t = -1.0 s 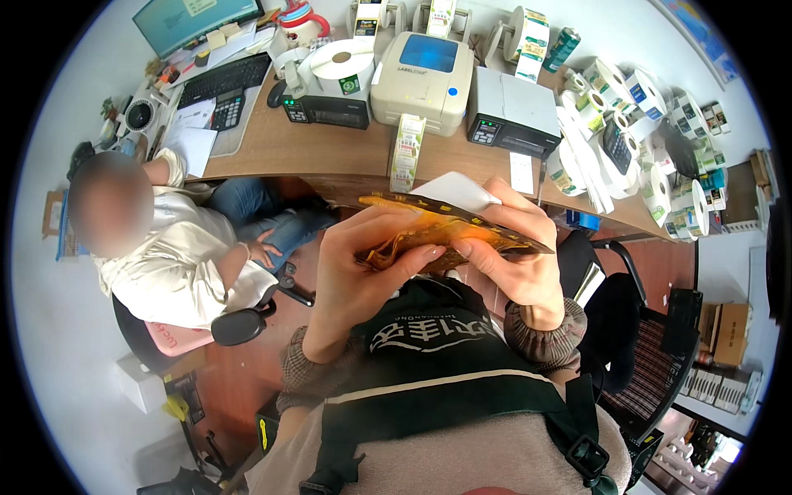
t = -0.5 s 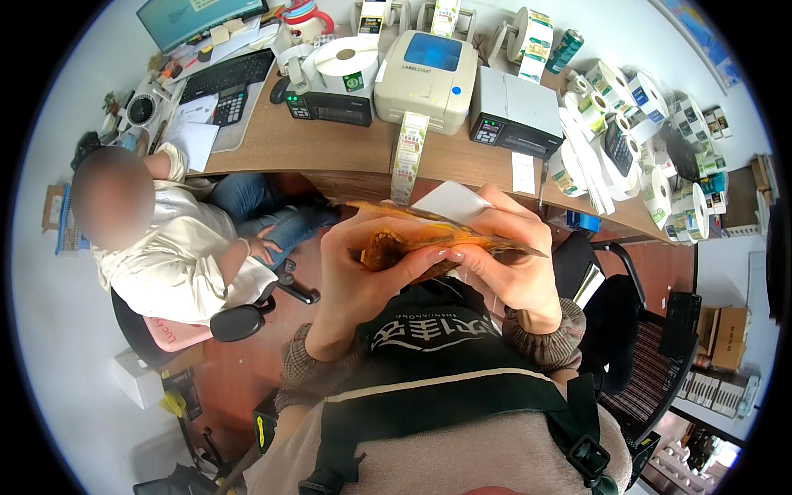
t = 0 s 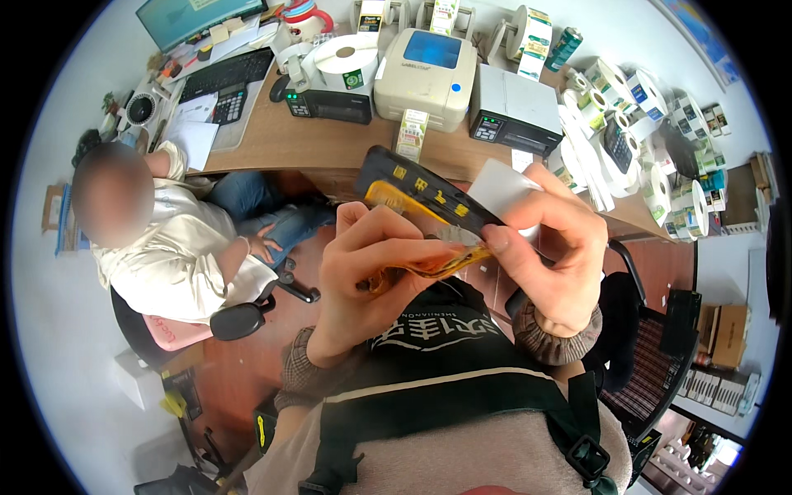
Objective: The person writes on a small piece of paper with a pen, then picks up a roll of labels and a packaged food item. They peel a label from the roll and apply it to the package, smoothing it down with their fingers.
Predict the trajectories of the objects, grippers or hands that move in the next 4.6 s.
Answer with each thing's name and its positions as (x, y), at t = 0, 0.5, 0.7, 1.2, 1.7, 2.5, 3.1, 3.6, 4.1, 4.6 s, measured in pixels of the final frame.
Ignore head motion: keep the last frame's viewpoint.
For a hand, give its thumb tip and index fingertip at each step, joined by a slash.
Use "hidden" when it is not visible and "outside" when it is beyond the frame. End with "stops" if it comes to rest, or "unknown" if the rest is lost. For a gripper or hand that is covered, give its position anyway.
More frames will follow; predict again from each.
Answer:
left hand: (433, 268)/(445, 243) (441, 395)/(459, 415) (446, 423)/(438, 444) (416, 289)/(419, 263) (399, 273)/(386, 223) (272, 284)/(249, 253) (371, 270)/(367, 250) (396, 283)/(390, 269) (399, 285)/(400, 262) (337, 197)/(333, 187)
right hand: (489, 240)/(502, 234) (556, 414)/(555, 387) (539, 423)/(546, 400) (492, 329)/(497, 251) (440, 257)/(455, 236) (508, 148)/(489, 118) (425, 267)/(427, 222) (434, 278)/(443, 248) (438, 285)/(441, 261) (484, 229)/(484, 218)

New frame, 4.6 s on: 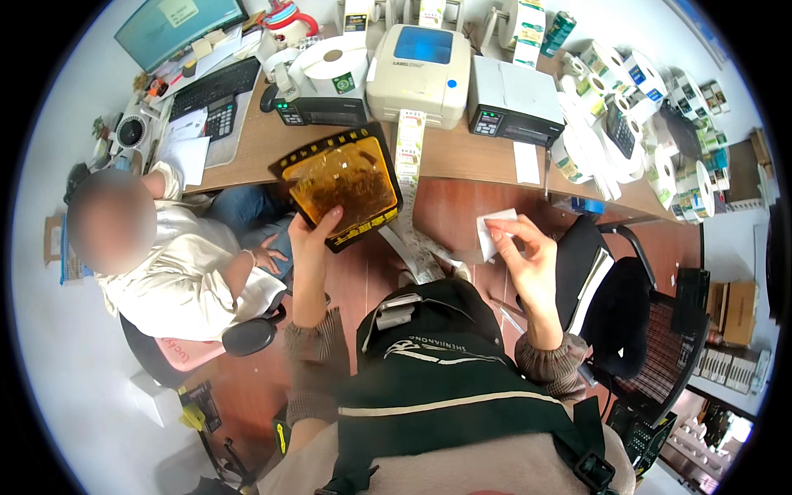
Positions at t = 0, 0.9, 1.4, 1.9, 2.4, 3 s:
left hand: (337, 210)/(333, 199) (320, 169)/(320, 172) (354, 219)/(358, 229) (341, 321)/(346, 318) (397, 117)/(393, 126) (449, 106)/(450, 113)
right hand: (492, 235)/(491, 224) (470, 209)/(466, 203) (493, 198)/(489, 186) (559, 223)/(571, 195) (492, 277)/(488, 270) (489, 279)/(494, 261)

